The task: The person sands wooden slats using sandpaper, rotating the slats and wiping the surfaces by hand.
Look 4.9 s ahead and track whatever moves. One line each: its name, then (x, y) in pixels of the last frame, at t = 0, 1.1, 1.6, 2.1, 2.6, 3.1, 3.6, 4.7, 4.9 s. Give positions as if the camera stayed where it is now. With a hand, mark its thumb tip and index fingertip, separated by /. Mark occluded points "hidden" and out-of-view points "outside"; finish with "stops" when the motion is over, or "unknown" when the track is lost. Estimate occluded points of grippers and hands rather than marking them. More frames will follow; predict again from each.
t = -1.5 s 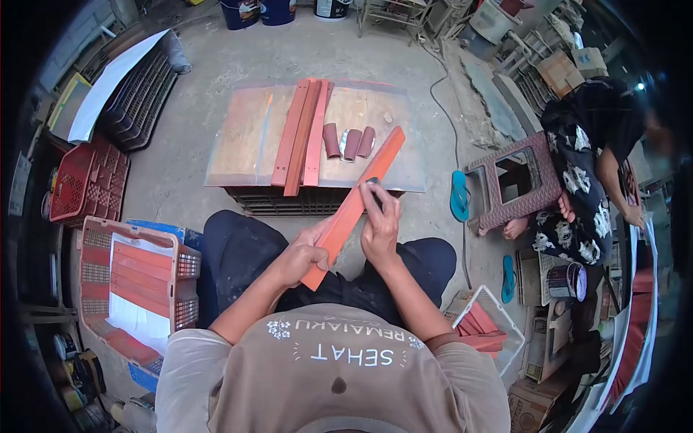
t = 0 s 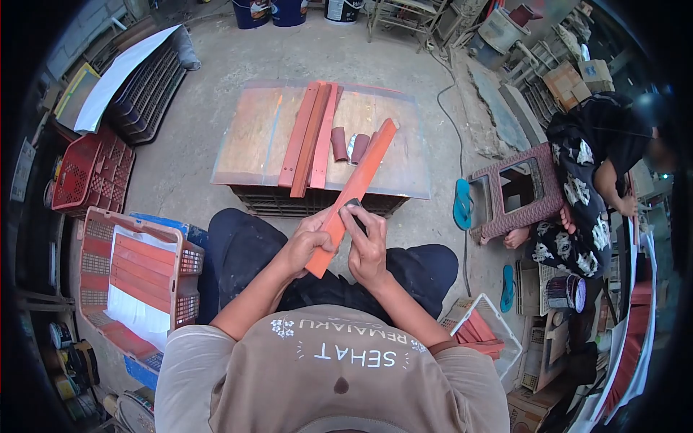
orange-red wooden slat: (352, 197) (356, 215) (350, 224) (345, 228) (341, 223) (341, 224) (340, 223) (346, 222) (344, 212)
dark folded sandpaper piece: (353, 206) (387, 197) (364, 209) hidden hidden hidden hidden hidden hidden
left hand: (331, 243)/(350, 206) (304, 270)/(343, 229) (291, 277)/(331, 238) (285, 277)/(326, 245) (285, 273)/(324, 245) (285, 270)/(323, 241) (287, 274)/(324, 244) (299, 278)/(333, 242) (296, 271)/(329, 234)
right hand: (358, 235)/(343, 212) (386, 226)/(375, 197) (379, 235)/(359, 212) (385, 228)/(366, 202) (380, 228)/(364, 203) (375, 231)/(360, 212) (378, 233)/(358, 211) (389, 219)/(380, 183) (379, 224)/(365, 192)

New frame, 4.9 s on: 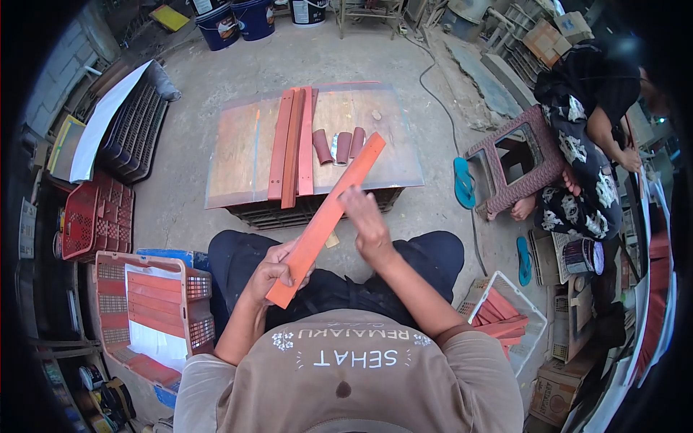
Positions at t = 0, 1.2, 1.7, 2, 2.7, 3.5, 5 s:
orange-red wooden slat: (326, 218) (341, 210) (345, 207) (345, 170) (304, 214) (270, 271) (251, 300)
dark folded sandpaper piece: hidden (366, 188) (451, 155) (380, 162) (342, 206) (316, 197) hidden
left hand: (286, 283)/(317, 241) (266, 281)/(313, 256) (271, 292)/(315, 259) (325, 274)/(333, 216) (259, 197)/(318, 236) (250, 315)/(274, 272) (249, 338)/(260, 302)
right hand: (368, 221)/(346, 193) (379, 218)/(358, 197) (440, 169)/(451, 142) (382, 171)/(378, 147) (328, 223)/(311, 202) (334, 224)/(309, 202) (286, 242)/(261, 225)

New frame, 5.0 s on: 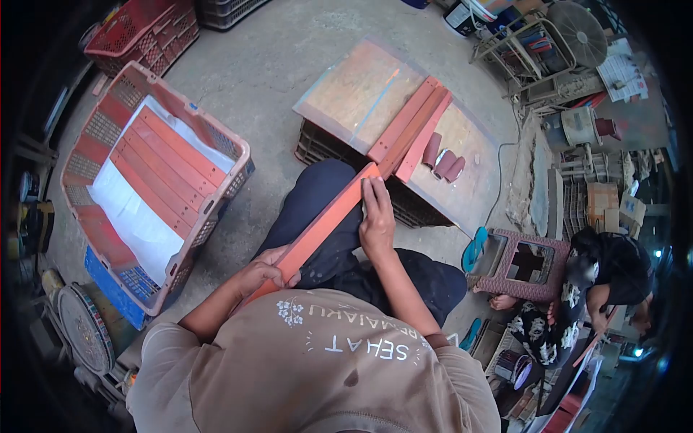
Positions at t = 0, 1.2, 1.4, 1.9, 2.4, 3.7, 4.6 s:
orange-red wooden slat: (305, 245) (400, 253) (411, 262) (402, 258) (385, 258) (378, 263) (373, 268)
dark folded sandpaper piece: hidden (463, 243) (473, 243) (478, 250) (433, 247) (415, 241) (426, 237)
left hand: (280, 284)/(310, 250) (361, 299)/(381, 261) (412, 280)/(400, 260) (406, 262)/(397, 259) (374, 284)/(388, 248) (370, 279)/(388, 256) (369, 280)/(385, 260)
right hand: (371, 211)/(367, 181) (456, 243)/(471, 223) (462, 252)/(483, 231) (462, 263)/(488, 244) (421, 254)/(441, 236) (412, 260)/(422, 236) (416, 261)/(426, 230)

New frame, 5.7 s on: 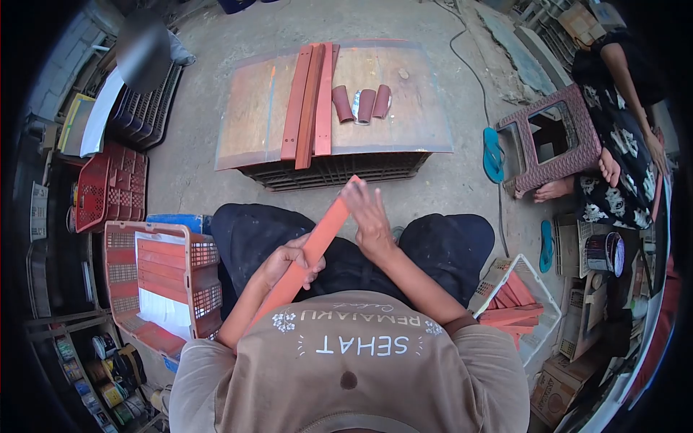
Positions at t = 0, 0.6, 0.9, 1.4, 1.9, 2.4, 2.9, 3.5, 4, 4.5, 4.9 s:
orange-red wooden slat: (307, 257) (309, 238) (324, 194) (334, 172) (333, 178) (350, 174) (355, 231) (345, 188) (333, 206) (323, 223) (318, 234)
dark folded sandpaper piece: hidden hidden (398, 106) (375, 82) (376, 85) (368, 123) (288, 261) (299, 251) (351, 193) (370, 187) (384, 183)
left hand: (303, 264)/(329, 234) (306, 251)/(324, 211) (328, 213)/(336, 159) (321, 162)/(346, 117) (317, 184)/(340, 135) (331, 175)/(343, 134) (312, 218)/(331, 227) (309, 208)/(355, 186) (309, 238)/(343, 201) (282, 261)/(327, 228) (274, 273)/(319, 237)
right hand: (366, 220)/(345, 191) (369, 217)/(352, 185) (396, 136)/(393, 97) (351, 119)/(359, 73) (353, 122)/(356, 73) (333, 145)/(366, 88) (299, 275)/(270, 268) (316, 270)/(288, 261) (367, 213)/(345, 191) (387, 206)/(362, 185) (407, 194)/(386, 171)

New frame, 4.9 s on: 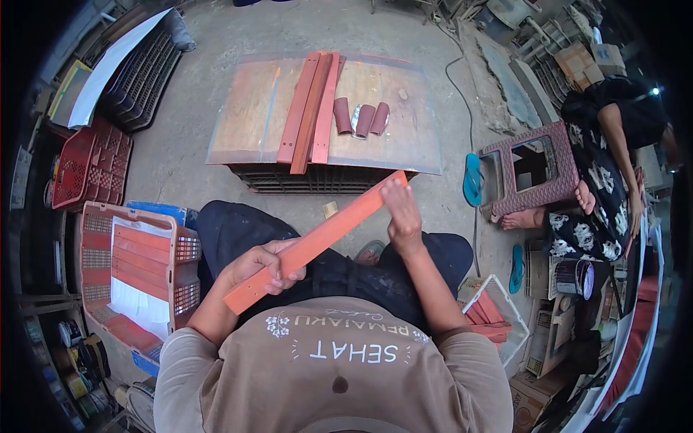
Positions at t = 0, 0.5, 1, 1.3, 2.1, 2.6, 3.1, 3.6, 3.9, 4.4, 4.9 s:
dark folded sandpaper piece: (380, 197) (394, 194) (385, 200) (390, 199) (381, 198) (407, 189) (397, 191) (401, 183) (402, 182) (387, 194) (345, 225)
left hand: (272, 275)/(316, 244) (271, 279)/(312, 246) (270, 283)/(312, 249) (273, 287)/(314, 250) (283, 295)/(321, 253) (287, 297)/(320, 250) (293, 294)/(317, 244) (296, 295)/(316, 239) (295, 295)/(314, 239) (296, 292)/(316, 235) (295, 278)/(307, 223)
right hand: (399, 211)/(384, 187) (388, 207)/(387, 186) (383, 220)/(375, 197) (387, 217)/(381, 191) (381, 218)/(371, 193) (403, 201)/(405, 171) (395, 207)/(388, 180) (396, 202)/(393, 173) (397, 200)/(394, 171) (384, 213)/(378, 185) (355, 248)/(333, 213)

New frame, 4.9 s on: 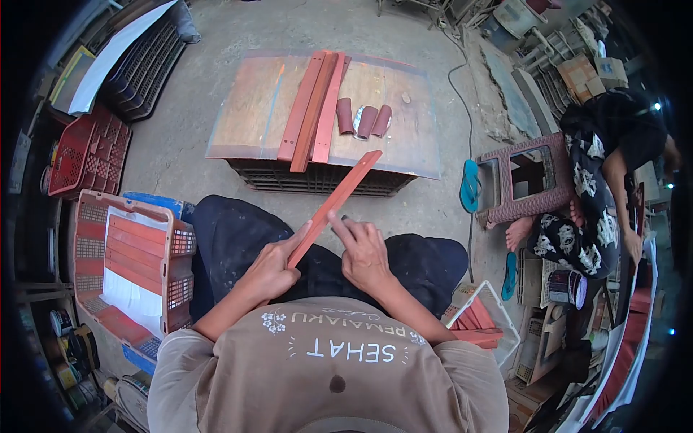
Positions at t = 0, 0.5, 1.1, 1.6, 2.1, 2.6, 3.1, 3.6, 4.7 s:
orange-red wooden slat: (315, 228) (319, 231) (319, 236) (322, 241) (325, 238) (328, 246) (324, 244) (272, 243) (176, 234)
dark folded sandpaper piece: (344, 225) (381, 187) (352, 212) (410, 172) (402, 181) (414, 186) (404, 182) (355, 188) hidden
left hand: (292, 276)/(307, 221) (286, 282)/(309, 231) (284, 283)/(319, 241) (280, 293)/(318, 253) (282, 298)/(318, 251) (281, 311)/(318, 260) (280, 294)/(319, 256) (239, 298)/(266, 256) (171, 319)/(187, 263)
right hand: (353, 248)/(334, 212) (386, 209)/(381, 169) (353, 235)/(338, 210) (404, 192)/(402, 163) (396, 202)/(392, 172) (408, 198)/(412, 170) (396, 200)/(398, 173) (353, 209)/(347, 182) (269, 206)/(264, 200)

